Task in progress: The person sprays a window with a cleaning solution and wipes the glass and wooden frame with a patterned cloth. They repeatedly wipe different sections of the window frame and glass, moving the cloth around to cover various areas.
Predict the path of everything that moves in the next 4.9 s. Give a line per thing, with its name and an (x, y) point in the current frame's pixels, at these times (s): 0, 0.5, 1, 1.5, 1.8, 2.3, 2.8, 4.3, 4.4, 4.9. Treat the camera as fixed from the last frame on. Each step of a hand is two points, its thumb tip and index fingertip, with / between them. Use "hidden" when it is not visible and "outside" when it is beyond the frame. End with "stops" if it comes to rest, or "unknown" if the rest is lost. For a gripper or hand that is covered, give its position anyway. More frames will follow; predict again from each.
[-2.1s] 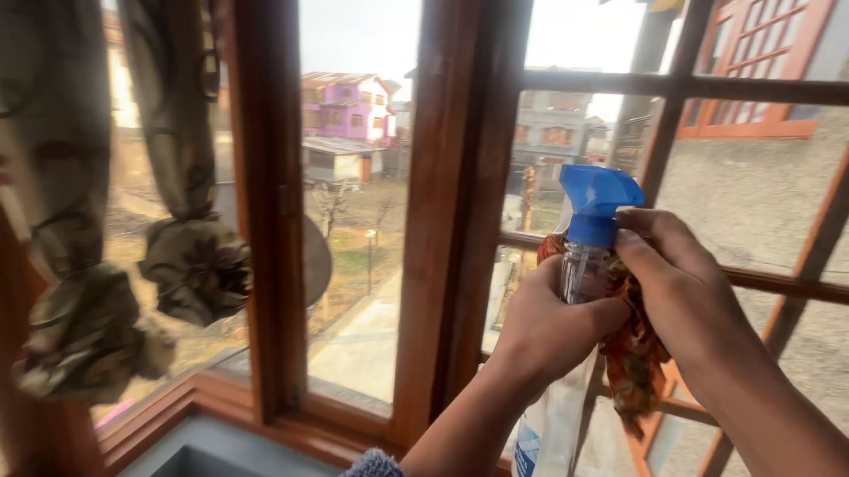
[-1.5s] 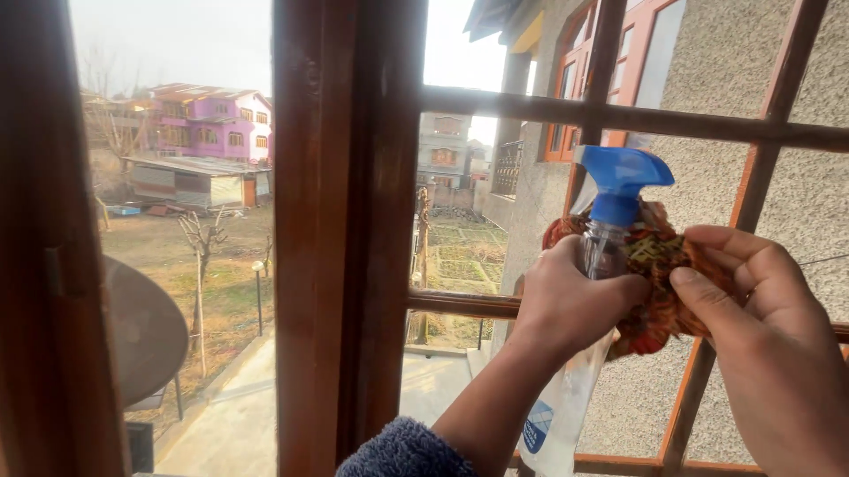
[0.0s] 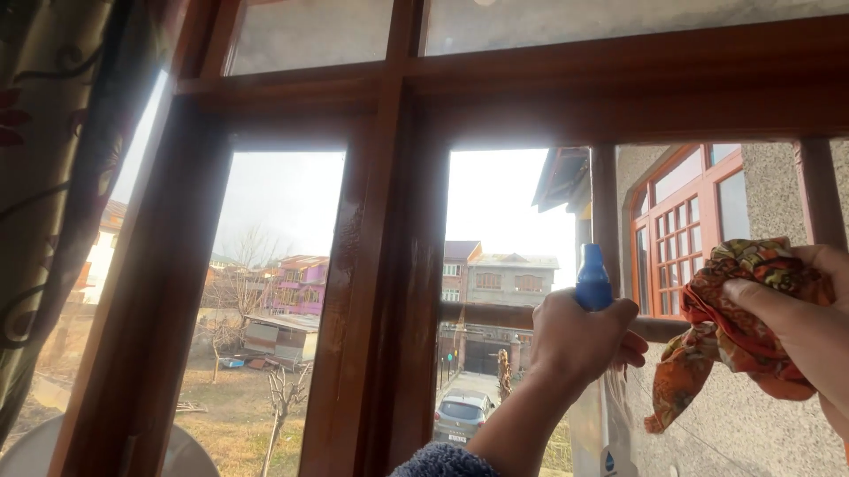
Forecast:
clear spray bottle with blue nozzle: (604, 378) (626, 356) (579, 347) (540, 329) (593, 339) (809, 356) outside outside outside outside
orange patterned cloth: (743, 325) (696, 348) (624, 362) (587, 337) (638, 354) outside outside outside outside outside
left hand: (632, 311)/(635, 332) (630, 220)/(600, 255) (579, 239)/(588, 264) (439, 266)/(443, 269) (456, 271)/(464, 277) (566, 274)/(544, 295) (699, 266)/(697, 272) (613, 346)/(616, 379) (581, 350)/(588, 373) (457, 343)/(465, 359)
right hand: (731, 276)/(768, 253) (650, 255)/(634, 269) (582, 275)/(582, 285) (554, 249)/(577, 269) (591, 254)/(608, 296) (810, 255)/(840, 302) outside outside outside (563, 439)/(570, 449)

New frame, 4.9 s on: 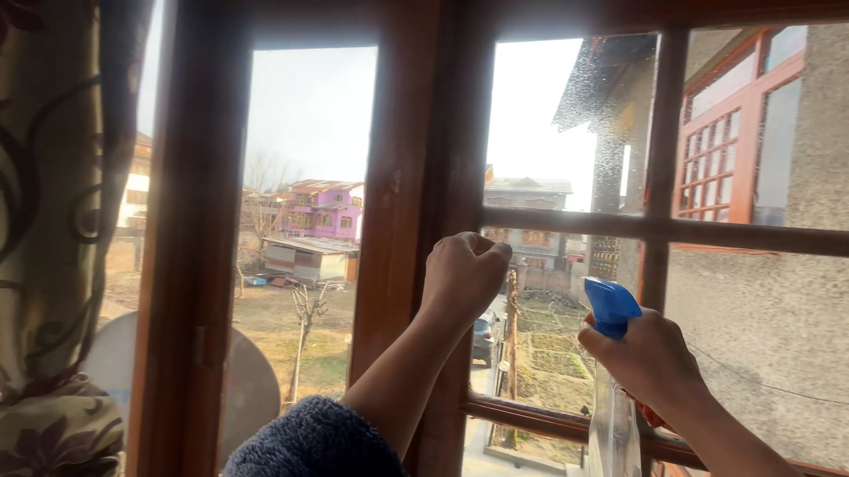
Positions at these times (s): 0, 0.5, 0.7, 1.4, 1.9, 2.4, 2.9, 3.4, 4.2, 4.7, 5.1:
clear spray bottle with blue nozzle: (614, 404) (580, 429) (622, 439) (437, 421) hidden hidden hidden hidden hidden hidden hidden
orange patterned cloth: (650, 413) (626, 448) (671, 462) (497, 412) outside hidden hidden hidden (465, 291) (618, 158) (584, 119)
left hand: (499, 249)/(504, 264) (484, 245)/(484, 259) (502, 254)/(504, 266) (485, 395)/(460, 357) unknown
right hand: (586, 332)/(589, 342) (544, 365)/(550, 379) (580, 374)/(597, 396) (397, 320)/(432, 311) unknown

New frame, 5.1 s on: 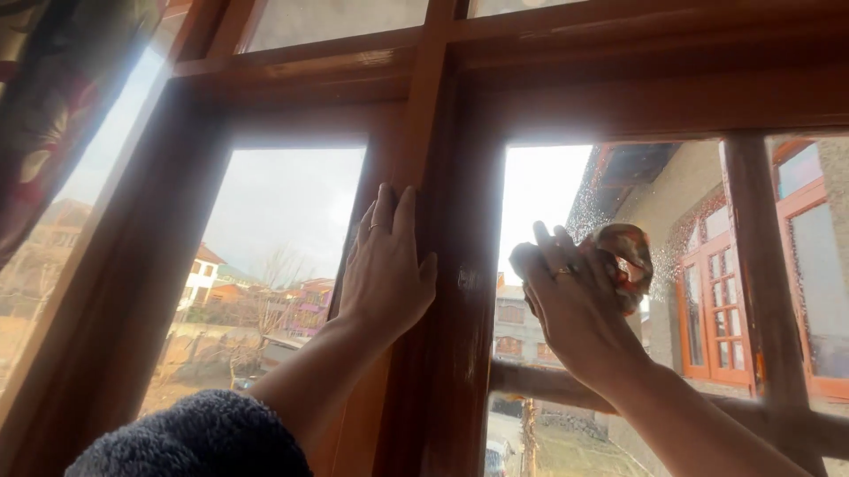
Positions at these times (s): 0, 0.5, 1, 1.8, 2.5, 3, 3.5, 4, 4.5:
orange patterned cloth: (616, 262) (773, 176) (622, 175) (603, 193) (617, 153) outside (652, 266) outside (626, 326)
left hand: (427, 259)/(407, 192) (433, 245)/(452, 187) (514, 299)/(505, 247) (494, 300)/(512, 240) (512, 296)/(505, 236) (496, 297)/(499, 246) (495, 306)/(499, 260) (514, 337)/(495, 297) (563, 374)/(492, 309)
right hand: (527, 284)/(522, 261) (724, 175)/(723, 182) (579, 212)/(569, 182) (547, 226)/(539, 192) (537, 184)/(538, 156) outside (577, 282)/(579, 240) outside (552, 355)/(536, 305)

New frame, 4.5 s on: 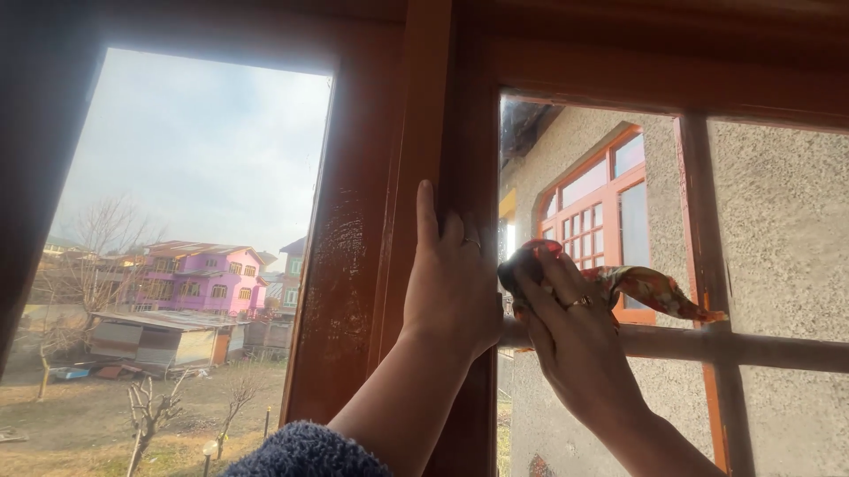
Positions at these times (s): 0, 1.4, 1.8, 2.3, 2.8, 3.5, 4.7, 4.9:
orange patterned cloth: (597, 282) (613, 213) (560, 161) (615, 146) (555, 136) (634, 223) (627, 436) (634, 348)
left hand: (540, 327)/(467, 271) (481, 285)/(465, 240) (481, 296)/(463, 226) (468, 292)/(455, 233) (474, 298)/(458, 228) (482, 280)/(470, 237) (469, 381)/(472, 319) (463, 382)/(466, 318)
right hand: (529, 311)/(515, 266) (541, 198)/(534, 175) (492, 153)/(487, 126) (552, 132)/(542, 126) (492, 139)/(481, 118) (557, 222)/(541, 186) outside/(547, 476) (611, 390)/(591, 355)

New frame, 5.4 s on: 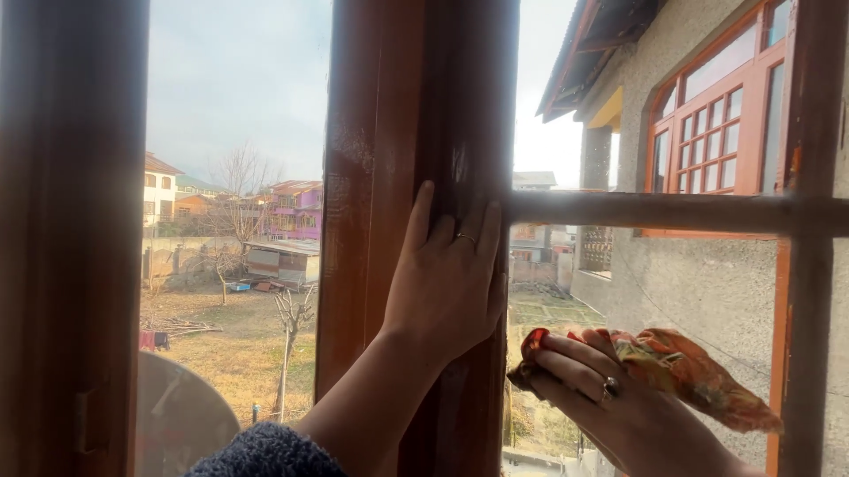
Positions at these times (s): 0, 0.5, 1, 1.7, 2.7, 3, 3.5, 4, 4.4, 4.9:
orange patterned cloth: (643, 364) (690, 228) (736, 356) (656, 461) (730, 278) outside (677, 227) outside (724, 64) outside
left hand: (502, 266)/(493, 201) (503, 266)/(495, 197) (498, 278)/(494, 200) (496, 275)/(490, 198) (480, 285)/(479, 208) (481, 288)/(475, 212) (485, 295)/(483, 213) (482, 305)/(481, 225) (480, 286)/(477, 227) (522, 280)/(501, 196)
right hand: (558, 416)/(522, 373) (602, 258)/(580, 222) (668, 422)/(607, 399) outside (618, 293)/(603, 246) outside (574, 210)/(556, 162) outside (596, 88)/(572, 57) outside

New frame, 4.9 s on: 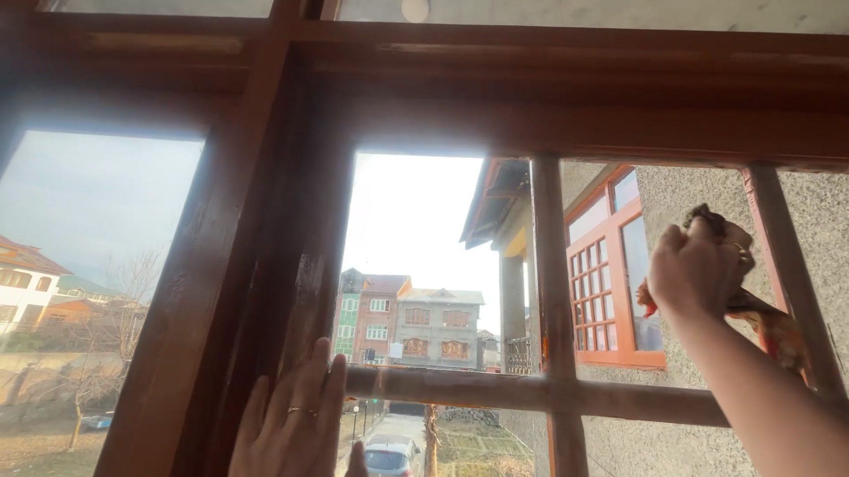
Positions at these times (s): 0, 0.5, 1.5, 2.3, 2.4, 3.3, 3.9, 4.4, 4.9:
orange patterned cloth: (736, 285) (558, 226) (569, 209) (584, 262) (701, 251) outside (777, 452) outside outside
left hand: (368, 447)/(341, 356) (449, 440)/(444, 340) (471, 386)/(481, 350) (397, 415)/(453, 338) (412, 394)/(451, 341) (637, 418)/(635, 354) (636, 444)/(674, 360) (697, 463)/outside (530, 411)/(520, 436)
right hand: (680, 226)/(675, 244) (486, 247)/(473, 236) (507, 218)/(489, 203) (531, 284)/(490, 260) (630, 243)/(612, 221) outside (670, 444)/(660, 390) (756, 464)/(758, 474) outside

